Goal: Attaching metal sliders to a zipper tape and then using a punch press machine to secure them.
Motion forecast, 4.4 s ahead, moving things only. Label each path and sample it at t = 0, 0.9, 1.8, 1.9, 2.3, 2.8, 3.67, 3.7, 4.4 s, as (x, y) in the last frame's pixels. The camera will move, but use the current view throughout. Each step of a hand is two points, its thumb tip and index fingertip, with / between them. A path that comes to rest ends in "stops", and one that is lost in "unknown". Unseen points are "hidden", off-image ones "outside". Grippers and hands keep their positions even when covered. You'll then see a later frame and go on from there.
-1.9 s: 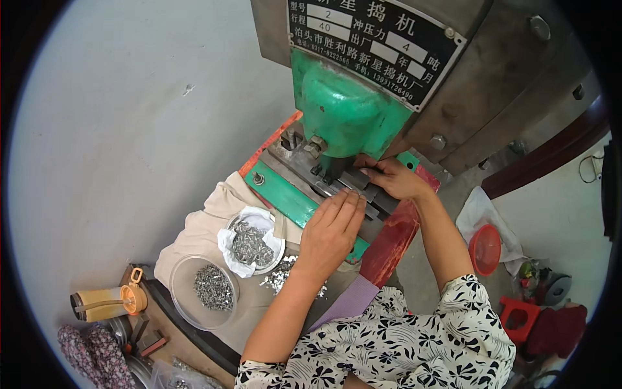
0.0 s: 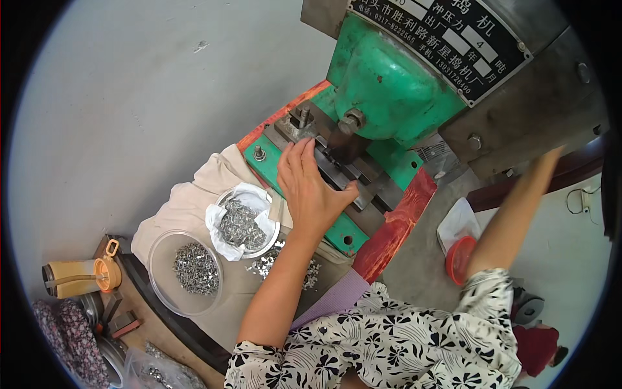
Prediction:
thick slotted steel jig bar: (335, 176) (319, 186) (335, 204) (332, 205) (335, 201) (304, 258) (163, 273) (161, 271) (301, 321)
thin dark steel cover strip: (341, 172) (325, 182) (341, 199) (338, 199) (346, 195) (351, 202) (180, 268) (181, 265) (373, 247)
left hand: (342, 184)/(307, 140) (333, 189)/(296, 147) (344, 220)/(309, 179) (344, 221)/(309, 180) (343, 224)/(311, 171) (321, 256)/(316, 234) (174, 280)/(166, 260) (169, 279)/(161, 261) (301, 322)/(301, 316)
right hand: (549, 91)/(555, 84) (545, 100)/(547, 92) (553, 105)/(551, 93) (530, 120)/(532, 116) (360, 169)/(357, 169) (361, 224)/(377, 214) (197, 264)/(193, 247) (200, 261)/(195, 244) (380, 234)/(382, 232)

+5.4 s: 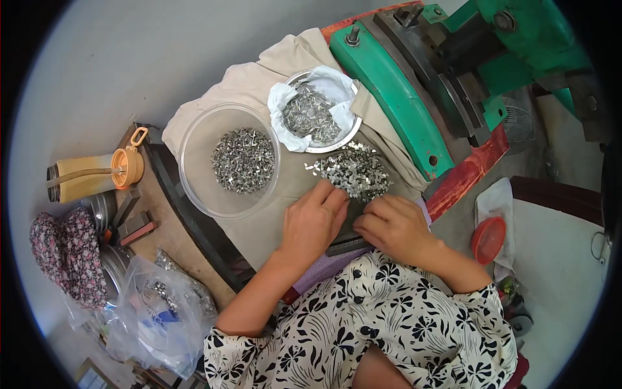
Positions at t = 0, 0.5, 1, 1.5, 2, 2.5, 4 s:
left hand: (343, 205)/(340, 201) (331, 216)/(327, 210) (320, 223)/(316, 220) (330, 253)/(328, 247) (328, 260)/(325, 253) (336, 256)/(332, 242) (345, 253)/(344, 244)
right hand: (359, 228)/(359, 223) (337, 141)/(335, 131) (359, 201)/(350, 190) (336, 203)/(336, 196) (349, 254)/(345, 249) (352, 210)/(354, 203) (367, 243)/(364, 237)

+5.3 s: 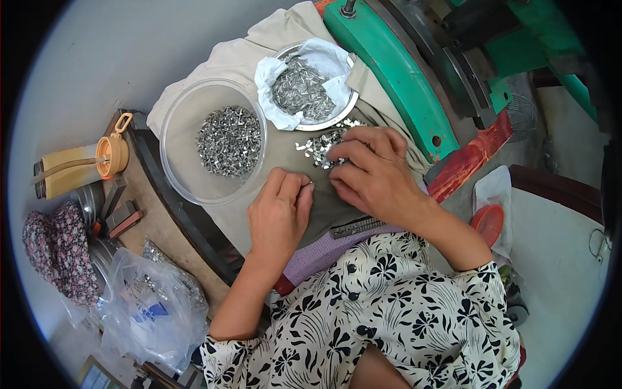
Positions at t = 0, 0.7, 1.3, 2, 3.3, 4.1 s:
left hand: (306, 190)/(302, 186) (306, 187)/(300, 184) (315, 212)/(310, 207) (349, 238)/(347, 230) (340, 244)/(337, 232) (337, 248)/(334, 235)
right hand: (339, 184)/(343, 178) (368, 234)/(363, 230) (363, 230)/(364, 228) (357, 202)/(357, 197) (344, 189)/(341, 182) (365, 241)/(365, 234)

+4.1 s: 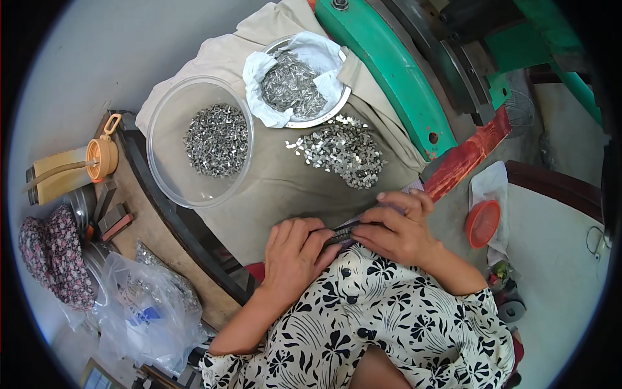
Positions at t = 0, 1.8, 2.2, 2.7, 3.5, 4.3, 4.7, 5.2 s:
left hand: (332, 248)/(328, 234) (321, 182)/(320, 173) (301, 202)/(302, 191) (317, 191)/(312, 186) (323, 223)/(320, 218) (359, 236)/(356, 227) (356, 238)/(350, 218) (357, 234)/(354, 227)
right hand: (360, 240)/(359, 233) (373, 204)/(369, 196) (352, 202)/(356, 197) (358, 203)/(354, 199) (360, 200)/(362, 193) (377, 222)/(374, 212) (345, 187)/(344, 178) (376, 205)/(380, 197)

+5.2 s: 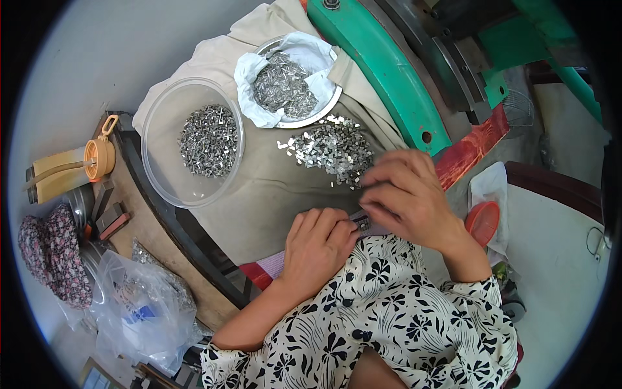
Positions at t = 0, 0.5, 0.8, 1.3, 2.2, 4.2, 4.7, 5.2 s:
thick slotted steel jig bar: (361, 225) (361, 225) (361, 225) (361, 225) (333, 237) (328, 230) (311, 235) (314, 239)
thin dark steel cover strip: hidden hidden hidden hidden (332, 229) (328, 223) (313, 229) (316, 233)
left hand: (351, 235)/(348, 228) (355, 234)/(355, 226) (353, 239)/(351, 226) (355, 235)/(356, 228) (313, 252)/(308, 234) (305, 250)/(298, 232) (307, 251)/(299, 232) (304, 251)/(300, 241)
right hand: (370, 206)/(373, 198) (374, 232)/(373, 223) (381, 230)/(380, 223) (378, 230)/(378, 220) (376, 239)/(369, 226) (376, 225)/(370, 218) (357, 238)/(345, 231) (353, 225)/(344, 217)

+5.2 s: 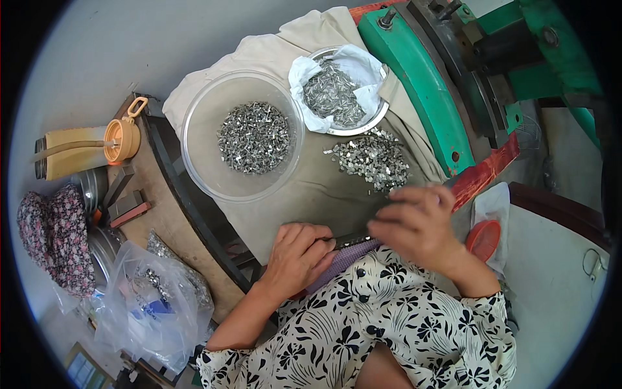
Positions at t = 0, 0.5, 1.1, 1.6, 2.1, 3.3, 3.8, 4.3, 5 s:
thick slotted steel jig bar: (350, 242) (358, 235) (361, 235) (344, 240) (354, 237) (355, 241) (361, 238) stops
thin dark steel cover strip: (349, 237) (359, 230) (361, 229) (343, 235) (353, 231) (354, 236) (361, 232) stops
left hand: (330, 255)/(329, 245) (329, 250)/(326, 242) (329, 251)/(328, 241) (332, 255)/(329, 236) (332, 255)/(328, 238) (330, 256)/(326, 248) (332, 255)/(328, 248) (330, 255)/(329, 245) (345, 250)/(346, 243)
right hand: (383, 231)/(377, 224) (353, 112)/(351, 102) (343, 119)/(343, 111) (370, 248)/(362, 242) (364, 216)/(362, 208) (373, 257)/(361, 244) (383, 257)/(367, 246) (388, 252)/(375, 239) (385, 246)/(375, 235)

